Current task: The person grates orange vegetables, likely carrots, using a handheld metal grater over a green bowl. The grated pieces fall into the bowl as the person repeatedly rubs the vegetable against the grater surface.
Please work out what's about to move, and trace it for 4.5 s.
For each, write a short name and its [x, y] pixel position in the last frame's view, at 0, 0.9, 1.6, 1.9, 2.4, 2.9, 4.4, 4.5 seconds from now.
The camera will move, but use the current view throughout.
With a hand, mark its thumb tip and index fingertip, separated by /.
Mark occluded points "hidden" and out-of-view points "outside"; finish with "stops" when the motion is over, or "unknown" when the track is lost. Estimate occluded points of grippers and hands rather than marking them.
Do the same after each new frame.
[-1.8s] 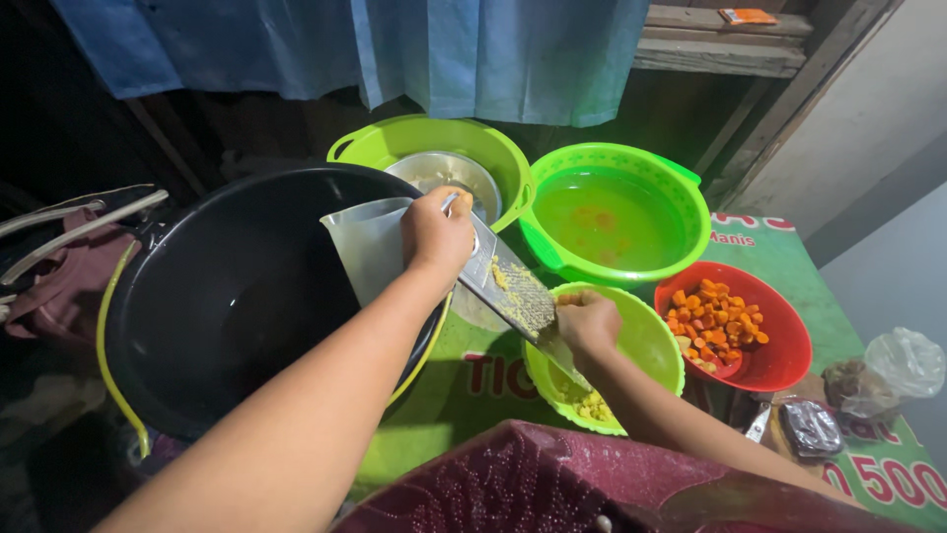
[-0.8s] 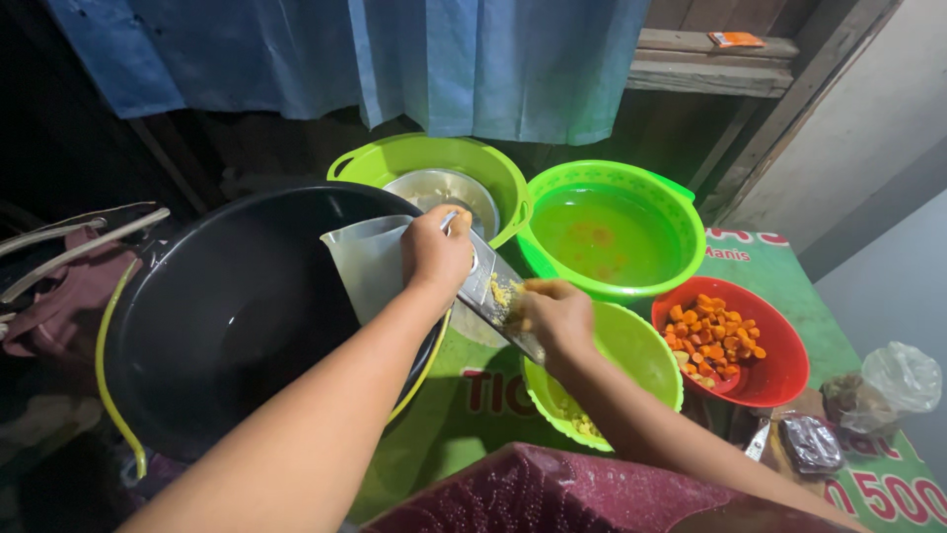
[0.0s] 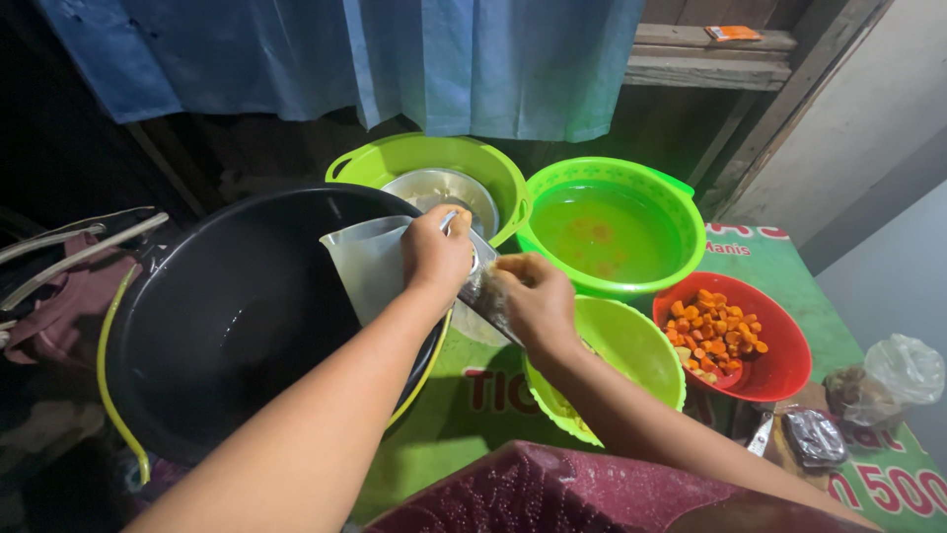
flat metal grater: [496, 302] [506, 307] [515, 316] [502, 306] [503, 304] [504, 305] [495, 302] [486, 291]
small yellowish root piece: [496, 274] [532, 298] [579, 336] [519, 292] [518, 292] [519, 295] [508, 289] [499, 292]
right hand: [500, 277]/[501, 270] [529, 303]/[532, 299] [567, 335]/[570, 335] [522, 301]/[520, 296] [523, 302]/[521, 296] [521, 306]/[521, 299] [505, 294]/[504, 284] [499, 296]/[499, 290]

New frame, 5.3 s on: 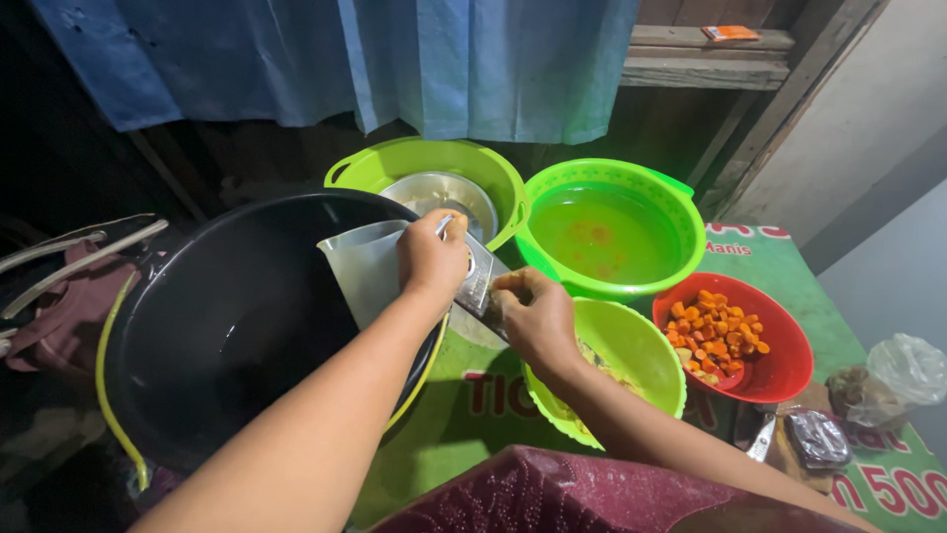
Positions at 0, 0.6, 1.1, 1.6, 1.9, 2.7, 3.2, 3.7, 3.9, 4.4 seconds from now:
flat metal grater: [487, 296] [506, 308] [511, 311] stops
small yellowish root piece: [500, 292] [523, 295] [530, 301] [542, 307] [561, 316] [544, 303] [547, 309] [538, 306] [555, 316] [543, 311]
right hand: [503, 297]/[503, 291] [526, 305]/[525, 297] [536, 310]/[534, 303] [541, 319]/[541, 309] [546, 322]/[552, 317] [543, 310]/[546, 301] [548, 318]/[546, 310] [543, 318]/[539, 308] [554, 324]/[550, 314] [540, 319]/[539, 310]

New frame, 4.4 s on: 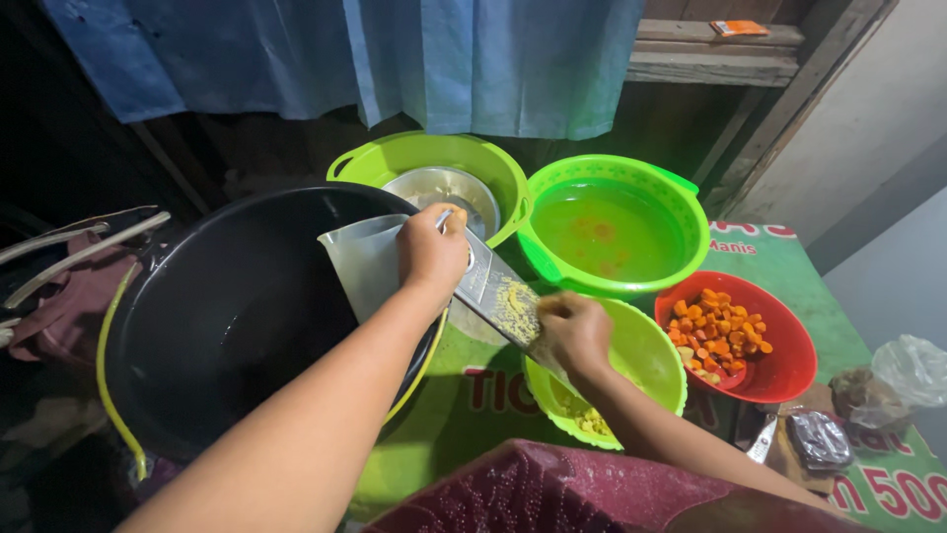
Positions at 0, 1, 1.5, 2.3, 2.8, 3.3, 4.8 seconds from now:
small yellowish root piece: [546, 306] [531, 301] [530, 301] [576, 335] [569, 328] [573, 330] [578, 332]
right hand: [542, 314]/[542, 306] [536, 309]/[536, 303] [538, 313]/[535, 305] [570, 337]/[565, 331] [568, 335]/[559, 326] [570, 335]/[563, 328] [567, 341]/[574, 337]

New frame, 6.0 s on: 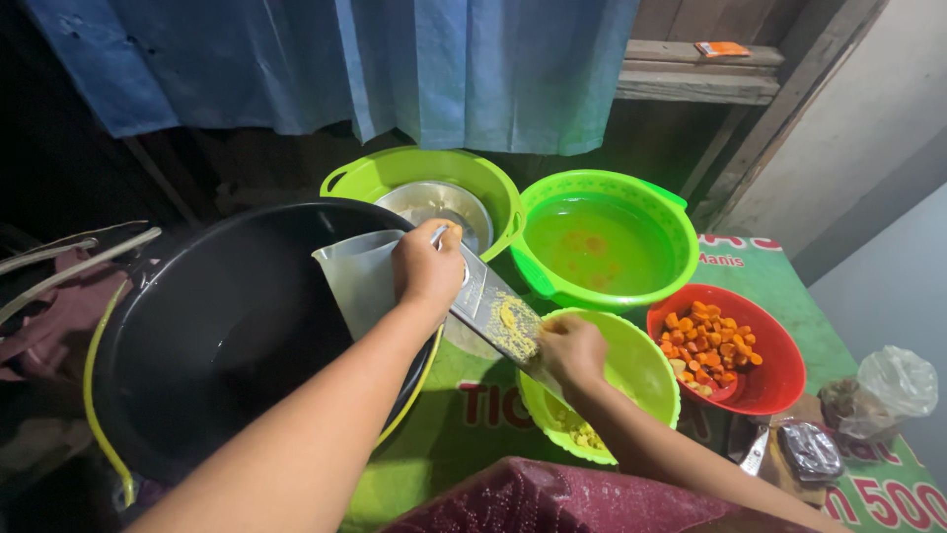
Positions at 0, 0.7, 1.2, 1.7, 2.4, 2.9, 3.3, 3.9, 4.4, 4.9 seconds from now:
small yellowish root piece: [547, 326] [535, 324] [538, 323] [543, 329] [547, 336] [574, 338] [547, 329] [558, 335] [551, 331] [548, 330]
right hand: [542, 338]/[545, 332] [534, 337]/[532, 333] [534, 339]/[535, 332] [539, 338]/[536, 332] [546, 343]/[541, 335] [570, 346]/[571, 340] [547, 338]/[543, 331] [548, 335]/[551, 335] [544, 337]/[542, 334] [540, 337]/[539, 336]

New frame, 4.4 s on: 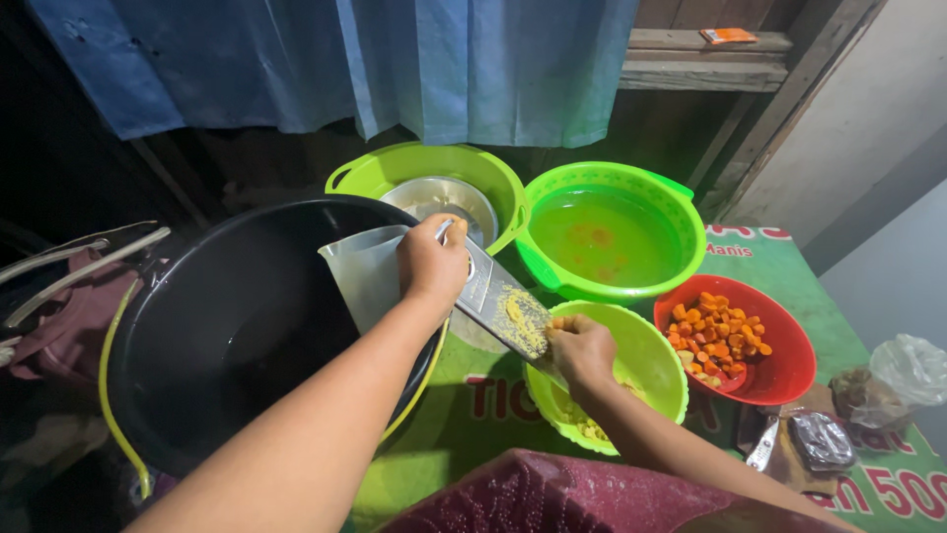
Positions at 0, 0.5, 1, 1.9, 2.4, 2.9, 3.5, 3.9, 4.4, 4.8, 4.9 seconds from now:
flat metal grater: [515, 318] [515, 319] [515, 318] [488, 300] [515, 318] [516, 317] [516, 317] [518, 315] [517, 315] stops
small yellowish root piece: hidden hidden hidden hidden hidden hidden hidden hidden [658, 304] [526, 305] [536, 313]
right hand: [550, 331]/[548, 328] [545, 330]/[544, 330] [554, 337]/[550, 332] [508, 308]/[502, 295] [566, 358]/[555, 311] [606, 383]/[602, 382] [685, 357]/[683, 348] [687, 358]/[705, 360] [659, 308]/[656, 303] [529, 314]/[529, 307] [537, 320]/[539, 313]

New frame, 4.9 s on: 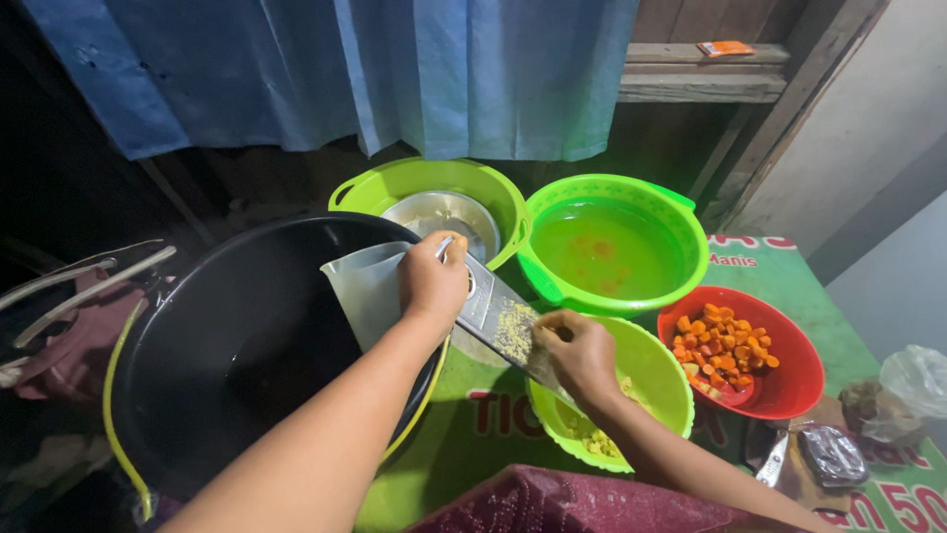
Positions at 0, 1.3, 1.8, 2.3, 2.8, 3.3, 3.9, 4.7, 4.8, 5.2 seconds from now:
flat metal grater: [513, 330] [513, 329] [506, 325] [503, 325] [506, 324] [486, 308] [519, 332] stops
small yellowish root piece: [540, 327] [533, 324] [523, 326] [518, 334] [525, 334] [496, 324] [565, 344] [578, 353] [561, 341] [578, 351]
right hand: [541, 333]/[543, 327] [539, 339]/[540, 333] [532, 341]/[532, 334] [528, 345]/[524, 342] [531, 348]/[527, 344] [495, 331]/[498, 324] [570, 348]/[565, 331] [564, 348]/[567, 350] [555, 342]/[559, 343] [564, 347]/[568, 348]

